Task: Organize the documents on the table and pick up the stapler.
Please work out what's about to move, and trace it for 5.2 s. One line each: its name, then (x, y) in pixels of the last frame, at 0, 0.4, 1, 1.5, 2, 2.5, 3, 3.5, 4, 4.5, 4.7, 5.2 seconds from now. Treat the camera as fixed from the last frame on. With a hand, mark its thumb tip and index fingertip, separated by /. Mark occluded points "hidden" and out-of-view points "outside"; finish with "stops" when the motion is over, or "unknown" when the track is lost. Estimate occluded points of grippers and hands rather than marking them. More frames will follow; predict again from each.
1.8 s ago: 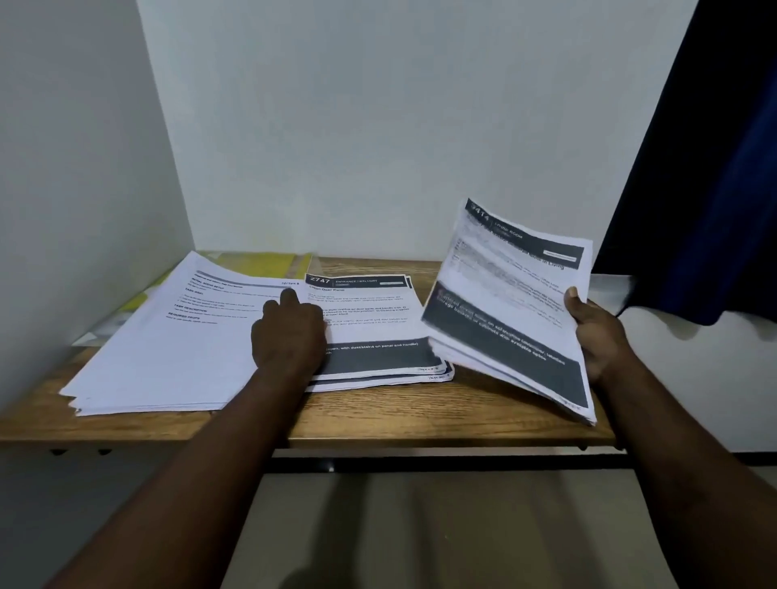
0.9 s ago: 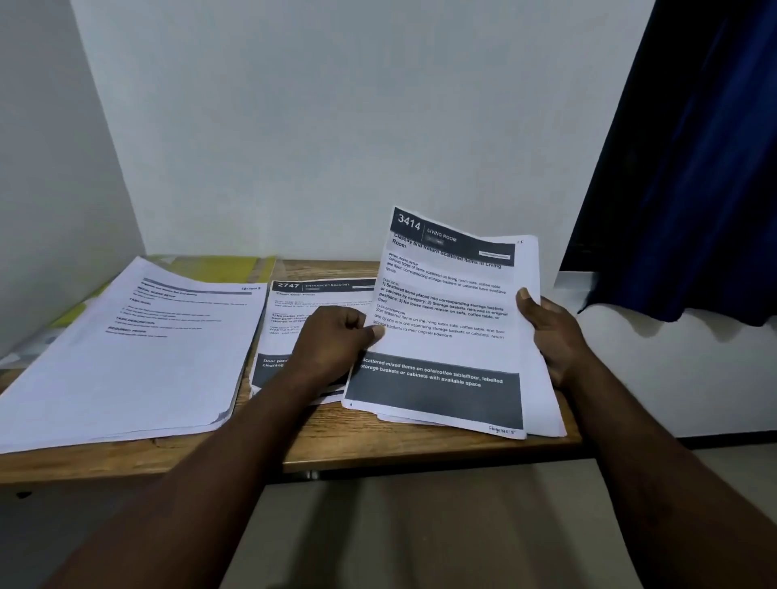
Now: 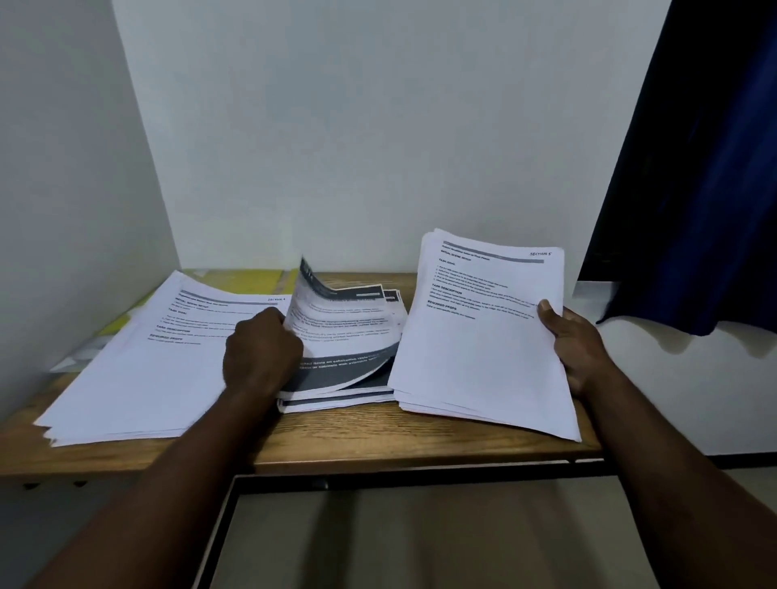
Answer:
stack of printed papers: (486, 334) (494, 325) (488, 329) (486, 331) (481, 331) (432, 328) (383, 338) (378, 330) (365, 324) (356, 328) (356, 329) (363, 330)
white sheet with thin grey header: (488, 334) (496, 325) (489, 329) (487, 330) (483, 332) (432, 322) (380, 323) (397, 306) (488, 305) (514, 344) (506, 342) (493, 340)
white sheet with thin grey header: hidden hidden hidden hidden hidden hidden hidden (325, 284) (371, 321) (359, 326) (361, 327) (365, 328)
left hand: (283, 329)/(285, 332) (297, 342)/(289, 308) (305, 338)/(308, 339) (308, 339)/(310, 342) (306, 336)/(306, 339) (354, 275)/(367, 296) (340, 309)/(344, 307) (332, 305)/(338, 296) (320, 297)/(321, 296) (312, 303)/(319, 301) stops
right hand: (540, 302)/(527, 304) (545, 299)/(534, 303) (544, 302)/(532, 305) (543, 303)/(531, 305) (539, 301)/(526, 305) (494, 283)/(482, 285) (404, 309)/(416, 288) (447, 285)/(446, 279) (524, 292)/(523, 300) (538, 324)/(548, 333) (528, 322)/(544, 326) (515, 327)/(544, 308)

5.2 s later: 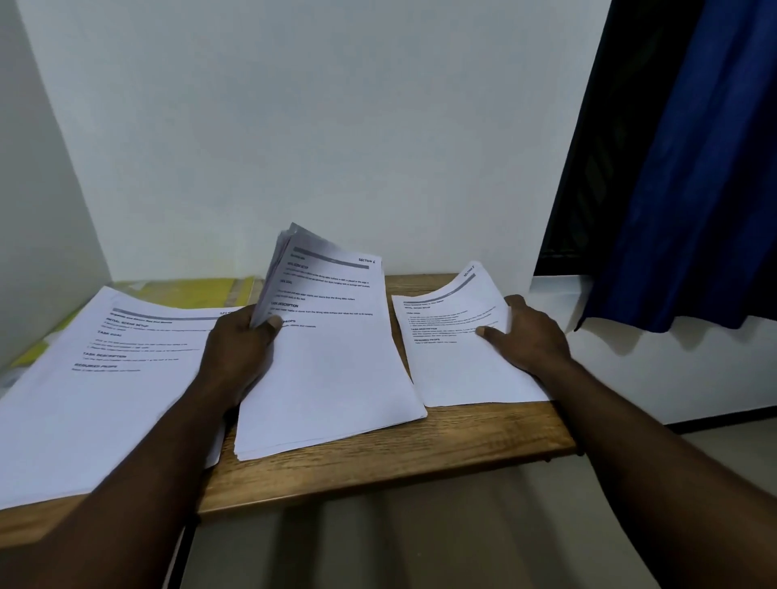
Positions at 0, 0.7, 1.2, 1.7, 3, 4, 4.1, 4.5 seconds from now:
stack of printed papers: (328, 342) (334, 327) (348, 333) (321, 336) (301, 318) (314, 328) (314, 328) (324, 331)
white sheet with thin grey header: (461, 342) (488, 354) (488, 354) hidden hidden hidden hidden hidden
white sheet with thin grey header: (330, 340) (324, 326) (327, 332) (389, 329) (478, 339) (483, 367) (483, 368) (477, 356)
white sheet with thin grey header: hidden hidden hidden (302, 336) (306, 315) (319, 325) (319, 326) (329, 329)
left hand: (277, 317)/(284, 314) (282, 304)/(285, 297) (293, 306)/(298, 301) (289, 305)/(294, 301) (251, 299)/(253, 295) (263, 304)/(265, 302) (265, 305)/(267, 302) (273, 306)/(276, 305)
right hand: (481, 327)/(506, 306) (382, 305)/(398, 290) (416, 293)/(424, 318) (446, 292)/(450, 310) (505, 320)/(518, 329) (508, 348)/(503, 336) (508, 347)/(502, 336) (496, 331)/(505, 327)

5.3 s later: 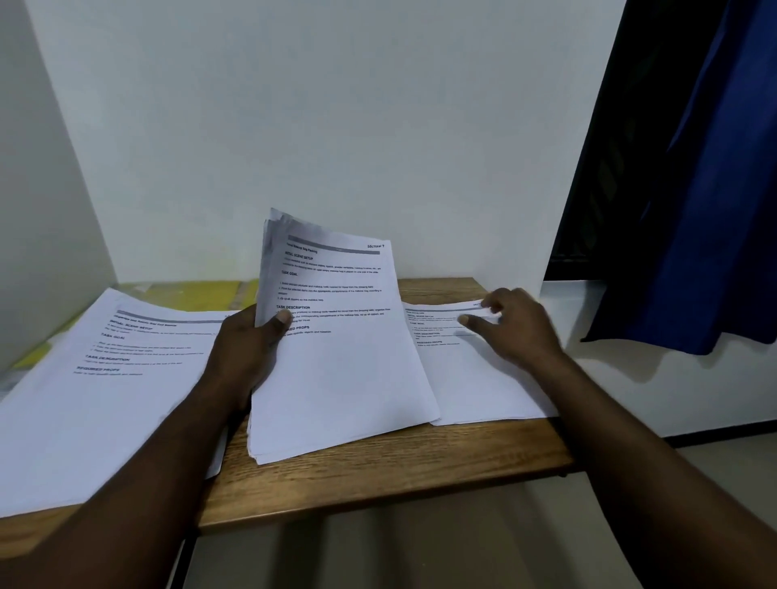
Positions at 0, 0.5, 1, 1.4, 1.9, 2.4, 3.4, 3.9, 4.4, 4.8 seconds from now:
stack of printed papers: (340, 336) (350, 339) (322, 331) (325, 326) (345, 341) (331, 339) (344, 341) (346, 342) (341, 345) (335, 348)
white sheet with thin grey header: (344, 334) (361, 327) (473, 340) (482, 356) (518, 360) hidden hidden hidden hidden hidden
white sheet with dark header bar: hidden hidden (318, 331) (329, 327) (349, 338) (440, 319) (503, 360) stops
white sheet with dark header bar: hidden hidden hidden hidden hidden (325, 339) (346, 342) (332, 336) (351, 327) (360, 341)
left hand: (288, 310)/(291, 307) (293, 306)/(302, 309) (268, 299)/(277, 301) (266, 299)/(274, 300) (290, 302)/(296, 302) (282, 301)/(291, 302) (287, 303)/(295, 306) (286, 306)/(293, 310) (287, 306)/(290, 309) (279, 308)/(286, 310)
right hand: (460, 318)/(483, 308) (405, 312)/(417, 307) (498, 310)/(509, 320) (508, 333)/(526, 331) (388, 320)/(401, 305) (487, 293)/(490, 303) (496, 307)/(509, 305) (395, 328)/(410, 312) (417, 312)/(418, 312) (404, 324)/(412, 322)

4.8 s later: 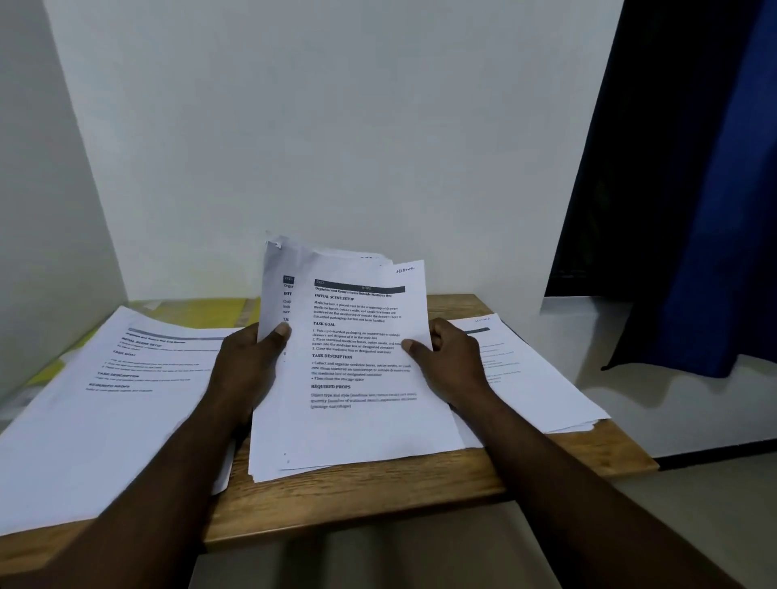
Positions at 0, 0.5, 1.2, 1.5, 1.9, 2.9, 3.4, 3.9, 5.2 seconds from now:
white sheet with dark header bar: (367, 358) (461, 364) (487, 373) (487, 373) (487, 373) hidden hidden hidden hidden
white sheet with dark header bar: hidden (335, 359) (340, 358) (339, 354) (353, 348) (489, 375) (480, 377) (483, 393) (483, 393)
white form with bullet list: hidden hidden hidden hidden hidden (342, 352) (344, 353) (348, 353) (372, 343)
right hand: (407, 341)/(415, 338) (480, 332)/(492, 322) (481, 327)/(502, 320) (379, 338)/(396, 326) (412, 325)/(420, 337) (521, 341)/(531, 343) (518, 344)/(530, 342) (463, 327)/(475, 337) (413, 328)/(425, 321)

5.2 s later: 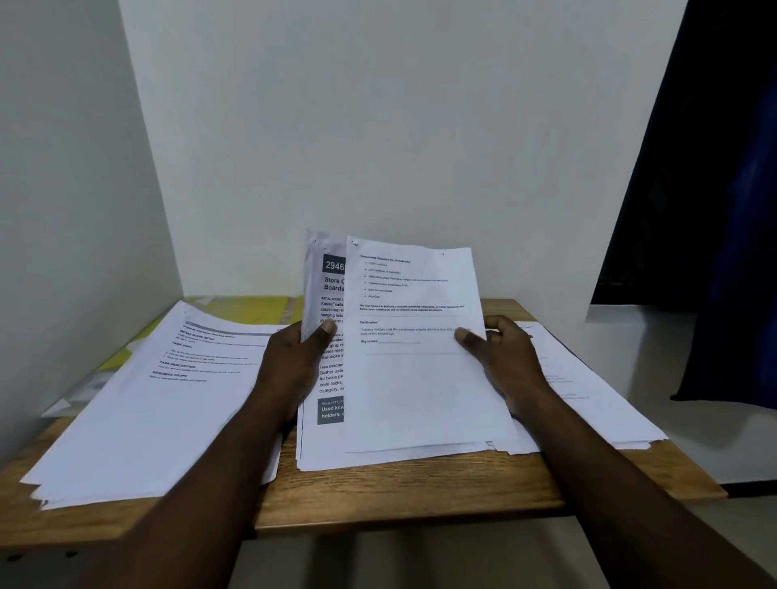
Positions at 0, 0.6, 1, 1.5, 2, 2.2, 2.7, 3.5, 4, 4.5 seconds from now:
stack of printed papers: (376, 355) (381, 357) (371, 353) (361, 351) (81, 319) (59, 344) (34, 341) outside outside outside
white form with bullet list: (415, 346) (418, 343) (416, 343) (409, 340) (318, 378) (305, 377) (281, 380) (218, 392) (211, 398) (208, 392)
sheet numbered 2946 with bold title: (330, 346) (334, 358) (285, 380) (273, 387) (42, 336) (13, 361) outside outside outside outside
left hand: (332, 323)/(336, 326) (339, 349)/(347, 338) (350, 329)/(344, 332) (322, 330)/(327, 331) outside/(3, 328) outside outside outside outside outside
right hand: (456, 332)/(468, 326) (449, 338)/(464, 323) (443, 342)/(458, 327) (442, 337)/(451, 328) (354, 359)/(367, 357) (346, 359)/(357, 359) (320, 360)/(334, 356) (281, 362)/(301, 345) (271, 379)/(287, 360) (259, 377)/(286, 360)

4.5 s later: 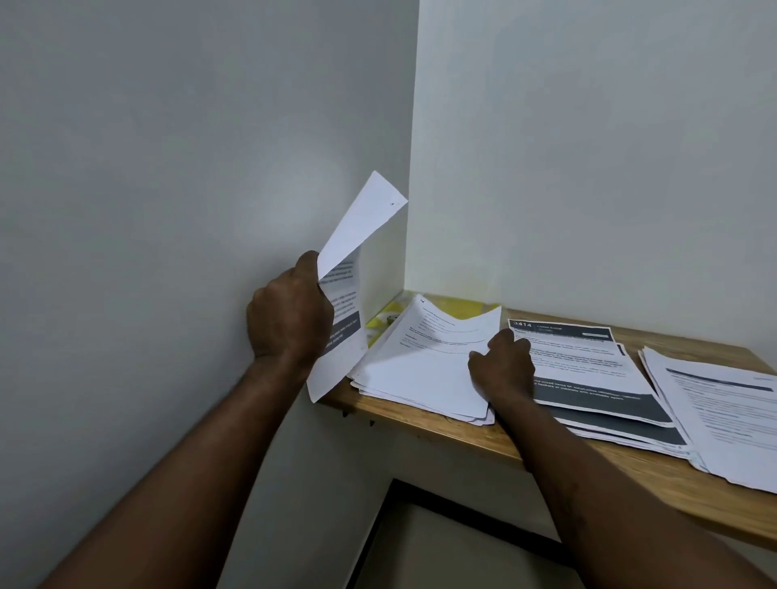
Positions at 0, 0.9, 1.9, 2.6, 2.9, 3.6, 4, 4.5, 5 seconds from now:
stack of printed papers: (344, 289) (512, 340) (480, 312) (466, 327) (474, 339) (458, 324) (464, 319) (455, 309) (484, 322)
white form with bullet list: (431, 358) (399, 360) stops
sheet numbered 2946 with bold title: (344, 298) (561, 333) (706, 314) (618, 341) (604, 347) (604, 347) (604, 347) hidden hidden
sheet numbered 2946 with wide dark footer: hidden hidden (485, 315) (470, 328) (477, 340) (515, 334) (601, 362) (582, 382) (584, 377)
left hand: (305, 282)/(311, 266) (478, 310)/(473, 317) (453, 300)/(446, 301) (437, 312)/(431, 317) (445, 320)/(441, 328) (451, 304)/(451, 311) (432, 301)/(430, 308) (426, 295)/(422, 298) (450, 304)/(453, 309)
right hand: (473, 355)/(494, 348) (557, 329)/(578, 320) (699, 342)/(696, 346) (613, 354)/(637, 344) (609, 351)/(639, 335) (562, 333)/(572, 334) (654, 338)/(662, 349) (623, 366)/(644, 357) (546, 344)/(551, 340)

